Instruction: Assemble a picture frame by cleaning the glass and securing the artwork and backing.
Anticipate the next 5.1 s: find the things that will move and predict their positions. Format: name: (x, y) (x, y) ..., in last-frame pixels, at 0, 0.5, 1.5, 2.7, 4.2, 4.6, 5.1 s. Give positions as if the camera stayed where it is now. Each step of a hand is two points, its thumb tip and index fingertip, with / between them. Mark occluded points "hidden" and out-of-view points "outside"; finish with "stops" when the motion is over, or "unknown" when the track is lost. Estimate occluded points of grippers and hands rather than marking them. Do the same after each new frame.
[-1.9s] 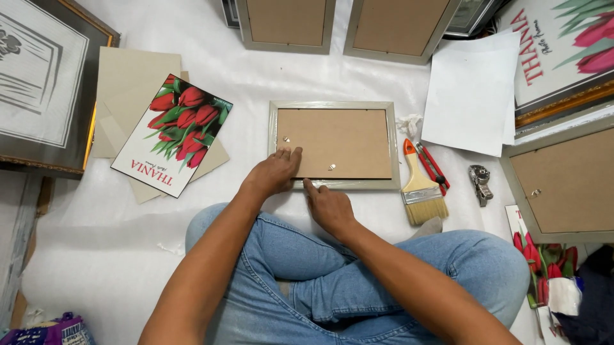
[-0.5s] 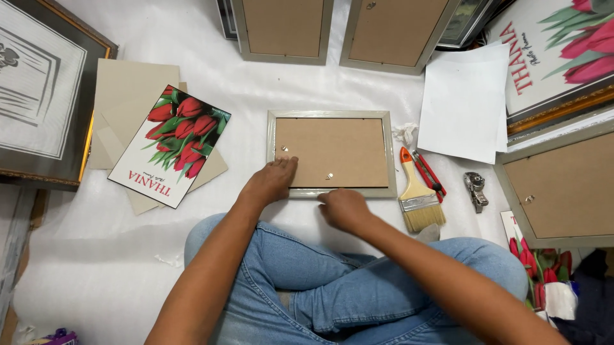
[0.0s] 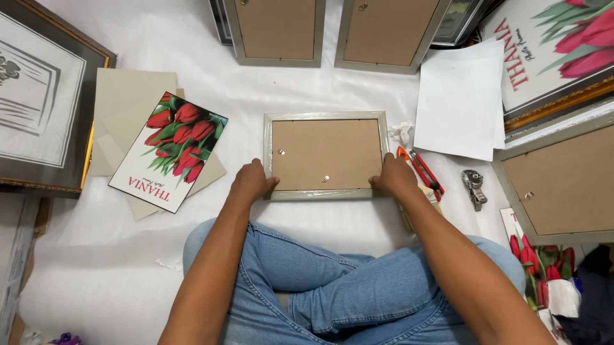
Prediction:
white picture frame with brown backing: (326, 155) (324, 161) (325, 158) (325, 157) (331, 145) (335, 142) (329, 142)
left hand: (277, 181)/(260, 173) (275, 180)/(260, 161) (278, 179)/(269, 160) (292, 193)/(266, 150) (254, 143)/(256, 135) (251, 154)/(257, 132) (254, 129)/(258, 137)
right hand: (374, 180)/(386, 165) (376, 181)/(384, 164) (384, 176)/(375, 160) (357, 195)/(364, 165) (402, 140)/(402, 117) (437, 105)/(401, 128) (441, 112)/(418, 143)

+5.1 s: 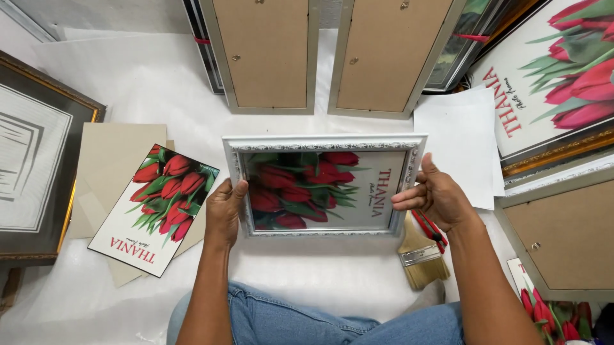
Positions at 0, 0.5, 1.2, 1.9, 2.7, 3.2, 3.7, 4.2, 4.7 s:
white picture frame with brown backing: (324, 188) (315, 205) (307, 197) (305, 197) (310, 199) (312, 199) (318, 198) (283, 200) (300, 198)
paintbrush with orange-tipped handle: (418, 251) (418, 251) (402, 242) (234, 222) (272, 196) (371, 176) (409, 240) (444, 223) (437, 217)
left hand: (247, 178)/(250, 185) (251, 181)/(253, 202) (248, 182)/(251, 201) (253, 186)/(255, 204) (257, 186)/(260, 203) (257, 185)/(259, 203) (258, 176)/(255, 198) (216, 193)/(223, 206) (221, 200)/(228, 178)
right hand: (434, 155)/(413, 185) (380, 178)/(383, 199) (401, 229)/(417, 223) (314, 212)/(313, 206) (343, 180)/(344, 174) (407, 161)/(409, 162) (404, 179)/(398, 188) (388, 181)/(379, 193) (383, 199)/(384, 182)

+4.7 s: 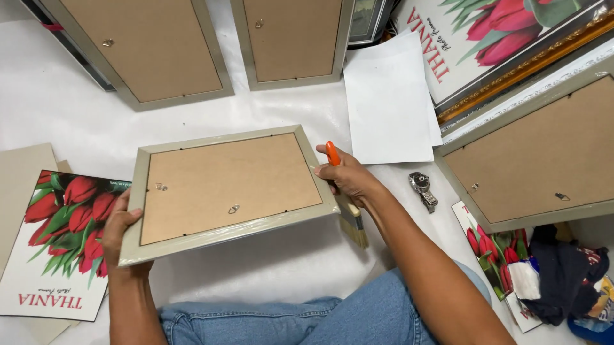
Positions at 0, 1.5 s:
white picture frame with brown backing: (230, 190) (264, 184)
paintbrush with orange-tipped handle: (346, 201) (231, 231)
left hand: (133, 215)/(140, 186) (206, 204)/(187, 199)
right hand: (318, 171)/(320, 151) (242, 231)/(238, 218)

